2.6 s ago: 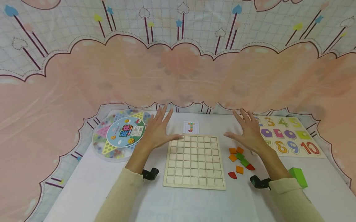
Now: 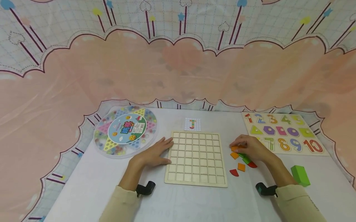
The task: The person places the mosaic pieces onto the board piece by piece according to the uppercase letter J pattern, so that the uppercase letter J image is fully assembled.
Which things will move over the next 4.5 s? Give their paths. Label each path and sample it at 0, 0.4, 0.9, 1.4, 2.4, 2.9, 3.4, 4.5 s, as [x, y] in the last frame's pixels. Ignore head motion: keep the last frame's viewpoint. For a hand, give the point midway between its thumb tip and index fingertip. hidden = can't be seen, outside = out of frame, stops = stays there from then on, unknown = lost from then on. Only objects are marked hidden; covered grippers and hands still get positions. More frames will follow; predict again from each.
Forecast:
orange square tile: [234, 149] [234, 148] [235, 143] [224, 139] [196, 135] [190, 140] stops
right hand: [228, 149] [228, 149] [228, 144] [219, 139] [192, 136] [186, 140] stops

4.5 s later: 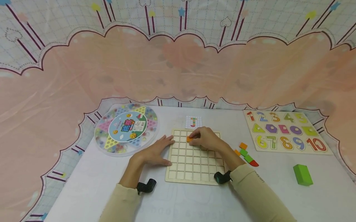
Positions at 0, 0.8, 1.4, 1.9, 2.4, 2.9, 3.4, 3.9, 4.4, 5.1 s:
green square tile: [249, 158] [249, 158] [249, 158] [248, 157] [249, 158] [248, 158] [248, 154] [239, 147] [225, 141] [201, 139]
right hand: [185, 141] [225, 129] [242, 145] [241, 157] [242, 159] [241, 159] [243, 155] [235, 146] [222, 142] [197, 140]

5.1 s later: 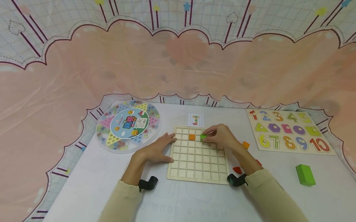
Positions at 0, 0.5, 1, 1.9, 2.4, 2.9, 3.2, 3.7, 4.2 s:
right hand: [199, 138] [195, 138] [194, 139] [194, 139] [202, 133] [225, 131] [236, 135] [239, 140] [238, 144]

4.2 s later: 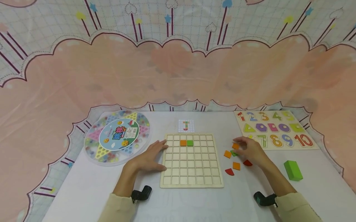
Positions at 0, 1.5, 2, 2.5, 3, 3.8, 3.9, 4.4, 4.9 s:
orange square tile: [236, 146] [236, 146] [231, 140] [213, 143] [201, 143] [197, 143] stops
right hand: [228, 146] [229, 147] [226, 141] [208, 142] [196, 143] [192, 144] stops

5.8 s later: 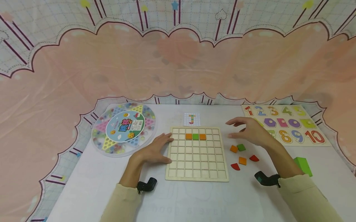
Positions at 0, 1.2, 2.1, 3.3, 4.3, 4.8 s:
orange square tile: [234, 149] [234, 149] [234, 149] [229, 143] [207, 142] [198, 142]
right hand: [223, 130] [227, 150] [227, 150] [224, 142] [202, 143] [194, 143]

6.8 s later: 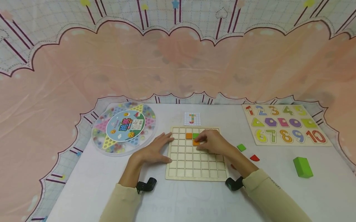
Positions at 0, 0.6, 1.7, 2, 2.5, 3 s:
right hand: [191, 145] [214, 137] [234, 149] [234, 149] [234, 149] [232, 146]

